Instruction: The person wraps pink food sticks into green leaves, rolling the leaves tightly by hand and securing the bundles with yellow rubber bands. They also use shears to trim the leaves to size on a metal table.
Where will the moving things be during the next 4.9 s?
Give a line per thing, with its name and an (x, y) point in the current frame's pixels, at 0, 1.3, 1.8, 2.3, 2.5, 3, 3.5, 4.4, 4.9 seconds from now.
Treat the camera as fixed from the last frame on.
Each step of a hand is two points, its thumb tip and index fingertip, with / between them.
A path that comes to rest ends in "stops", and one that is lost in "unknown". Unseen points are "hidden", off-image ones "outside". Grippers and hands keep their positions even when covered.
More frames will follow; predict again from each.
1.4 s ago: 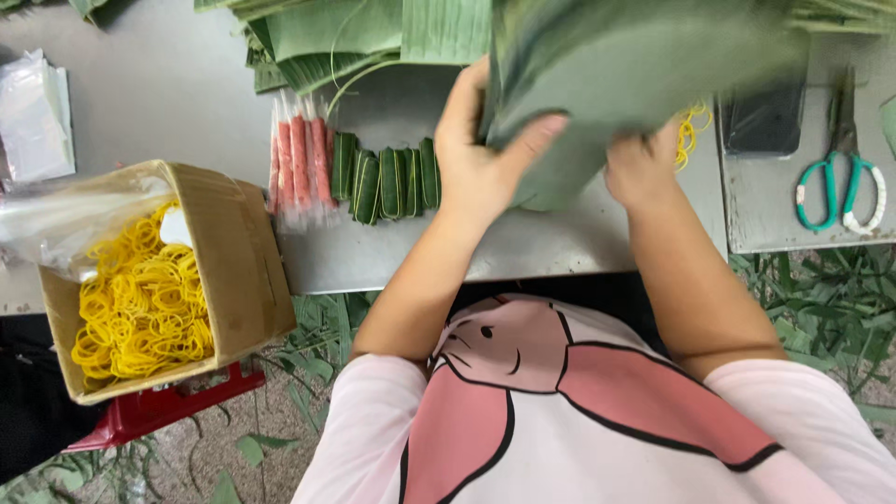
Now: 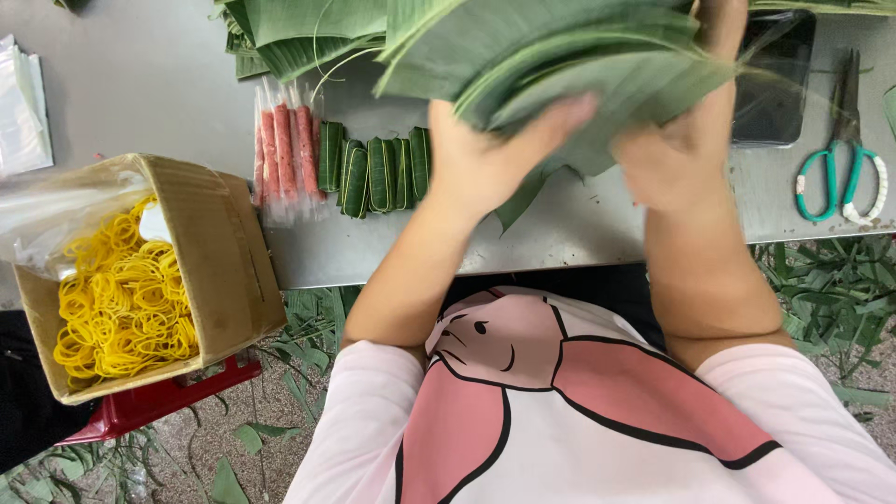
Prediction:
stack of banana leaves: (574, 77) (642, 126) (725, 225) (754, 265) (756, 268) (744, 289) (719, 303) (562, 143) (590, 94)
teal-handled shears: (844, 143) (787, 249) (722, 295) (752, 322) (750, 319) (775, 341) (786, 334) (839, 259) (858, 198)
left hand: (574, 106)/(559, 58) (591, 154)/(583, 131) (677, 217)/(662, 175) (701, 257)/(690, 212) (700, 260)/(690, 208) (700, 288)/(694, 246) (696, 303)/(691, 257) (577, 194)/(585, 180) (514, 69)/(520, 43)
right hand: (627, 110)/outside (765, 271)/(802, 263) (685, 300)/(709, 293) (708, 307)/(717, 305) (712, 309)/(725, 321) (713, 312)/(722, 295) (706, 318)/(728, 297) (780, 284)/(825, 292) (709, 187)/(711, 176)

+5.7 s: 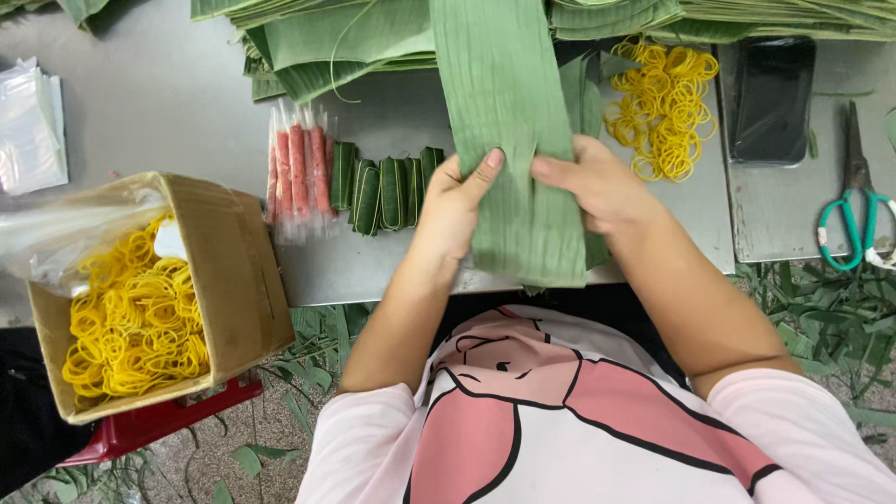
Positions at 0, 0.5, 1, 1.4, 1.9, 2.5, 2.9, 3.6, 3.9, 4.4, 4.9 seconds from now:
teal-handled shears: (857, 192) (857, 192) (872, 218) (813, 234) (780, 318) (795, 291) (822, 188) stops
banana leaf strip: (507, 140) (483, 114) (465, 129) (571, 160) (663, 243) (609, 188) (570, 171) (539, 290) (551, 278) (539, 183) (541, 180)
left hand: (480, 147)/(490, 143) (479, 141)/(515, 141) (456, 132)/(472, 113) (574, 170)/(573, 159) (721, 249)/(737, 211) (678, 243)/(689, 220) (565, 232)/(573, 199) (561, 251)/(570, 238) (568, 272)/(565, 250) (537, 289)/(557, 266) (309, 154)/(290, 154)
right hand: (547, 162)/(540, 155) (588, 145)/(610, 89) (777, 164)/(794, 142) (792, 277)/(830, 264) (741, 346)/(707, 320) (744, 311)/(755, 309) (746, 213)/(720, 205) (554, 243)/(571, 207) (578, 241)/(574, 226) (550, 221)/(529, 206) (535, 250)/(525, 219)

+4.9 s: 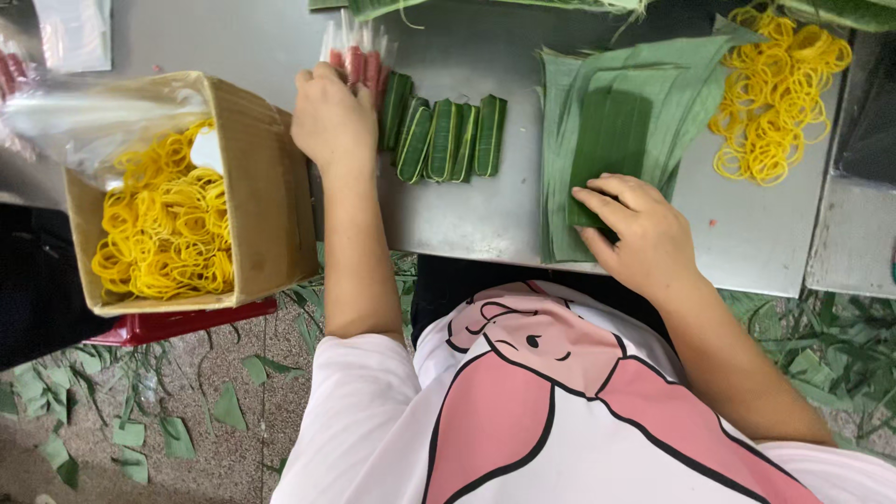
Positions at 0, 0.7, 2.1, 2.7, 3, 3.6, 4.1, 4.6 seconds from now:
banana leaf strip: (608, 154) (612, 169) (610, 139) (611, 110) (594, 134) hidden hidden hidden
pink food stick in plastic: (330, 59) (595, 201) hidden hidden hidden hidden hidden hidden
banana leaf wrapper: (655, 84) (655, 84) (655, 84) (655, 84) (698, 91) (643, 134) (649, 138) (668, 130)
left hand: (357, 83)/(337, 80) (546, 186)/(573, 182) (596, 176)/(595, 156) (590, 172)/(600, 144) (564, 263)/(578, 232) (600, 199)/(601, 180) (598, 205)/(599, 185) (592, 197)/(597, 170)
right hand: (582, 230)/(579, 194) (645, 211)/(635, 223) (613, 186)/(617, 163) (620, 147)/(618, 113) (607, 168)/(611, 132) (616, 213)/(621, 190) (613, 212)/(619, 183) (609, 202)/(615, 169)

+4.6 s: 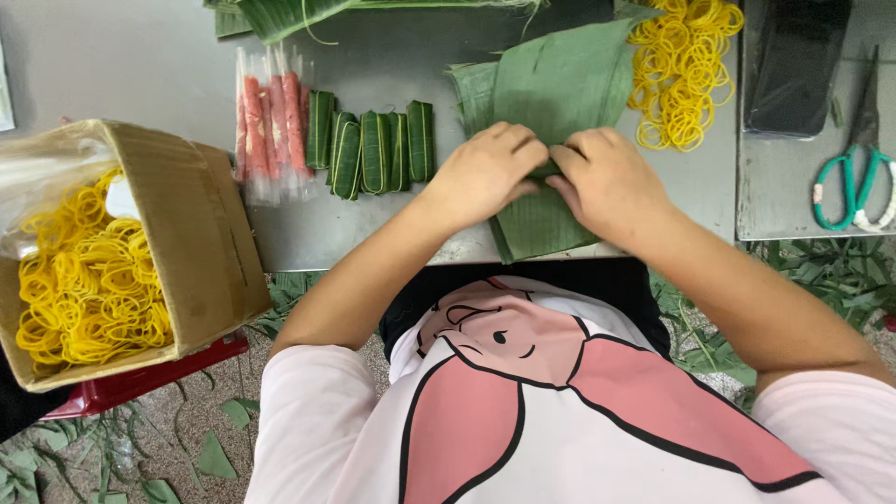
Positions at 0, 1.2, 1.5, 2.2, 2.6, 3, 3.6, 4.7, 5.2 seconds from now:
banana leaf wrapper: (557, 112) (549, 43) (559, 136) (574, 149) (568, 154) (589, 209) (608, 204) (587, 196) (612, 217)
left hand: (535, 183)/(534, 155) (551, 74)/(546, 22) (571, 154)/(581, 110) (573, 207)/(573, 101) (571, 217)/(565, 116) (560, 228)/(606, 161) (588, 254)/(601, 144) (581, 251)/(575, 140) (584, 268)/(615, 140)
right hand: (554, 185)/(554, 152) (565, 82)/(576, 22) (586, 130)/(572, 65) (563, 220)/(582, 126) (567, 216)/(567, 147) (575, 237)/(566, 211) (629, 168)/(611, 155) (716, 110)/(721, 109) (656, 156)/(644, 159)

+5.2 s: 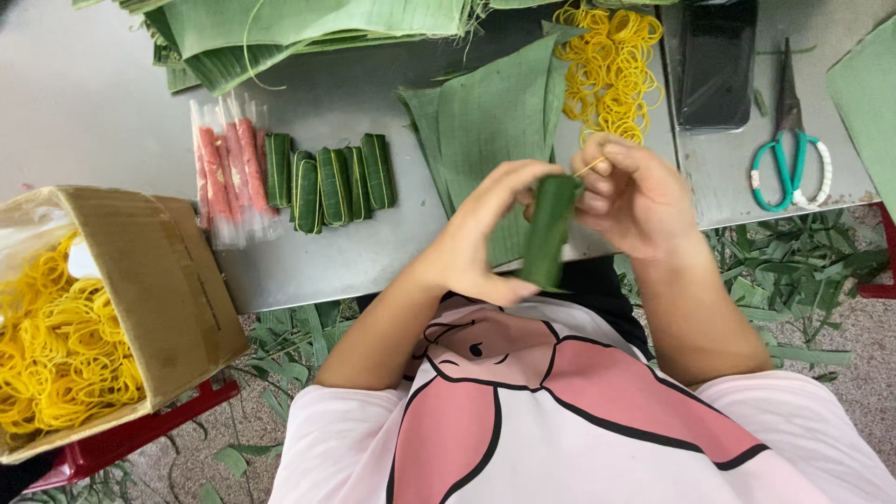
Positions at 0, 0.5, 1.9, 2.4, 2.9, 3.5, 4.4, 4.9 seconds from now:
banana leaf wrapper: (550, 231) (512, 172) (426, 245) hidden hidden hidden hidden hidden
yellow rubber band: (589, 167) (514, 158) (431, 239) hidden hidden hidden hidden hidden
banana leaf strip: hidden hidden hidden hidden hidden (327, 122) (271, 178) (272, 443)
wide banana leaf piece: hidden hidden hidden hidden hidden (408, 88) (492, 83) hidden
left hand: (535, 281)/(546, 159) (495, 202)/(513, 140) (430, 291)/(389, 186) (329, 229)/(292, 170) (334, 183)/(320, 140) (383, 132)/(381, 107) (299, 190)/(302, 169) outside
right hand: (589, 169)/(579, 172) (515, 228)/(526, 218) (464, 200)/(450, 197) unknown

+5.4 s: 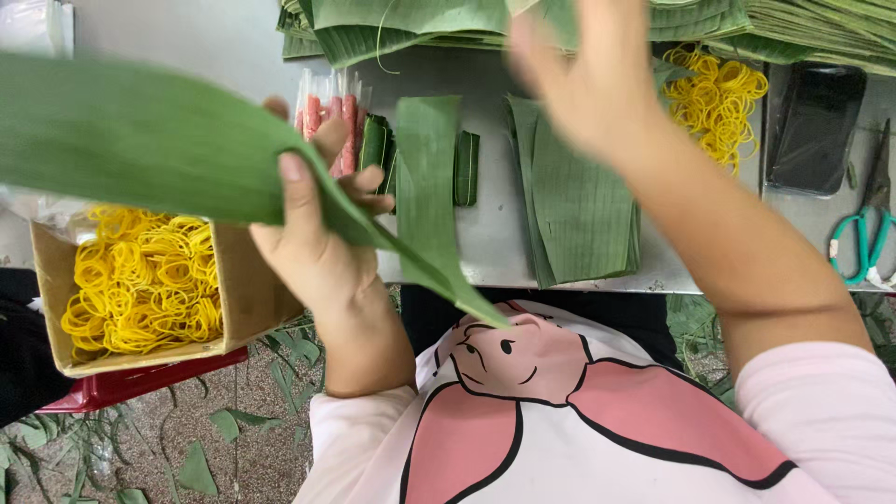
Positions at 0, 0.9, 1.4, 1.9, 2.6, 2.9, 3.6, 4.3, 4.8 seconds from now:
teal-handled shears: (874, 210) (874, 210) (837, 222) (742, 310) (720, 355) (810, 270) (848, 237) stops
banana leaf strip: (280, 168) (485, 138) (501, 99) (603, 208) (621, 234) (545, 148) (535, 149) (546, 281) (576, 244)
left hand: (279, 155)/(268, 106) (503, 163)/(539, 138) (549, 180)/(549, 176) (658, 222)/(651, 177) (672, 288)/(727, 230) (602, 244)/(628, 163) (568, 239)/(595, 237) (548, 239)/(566, 232) (541, 255)/(538, 231)

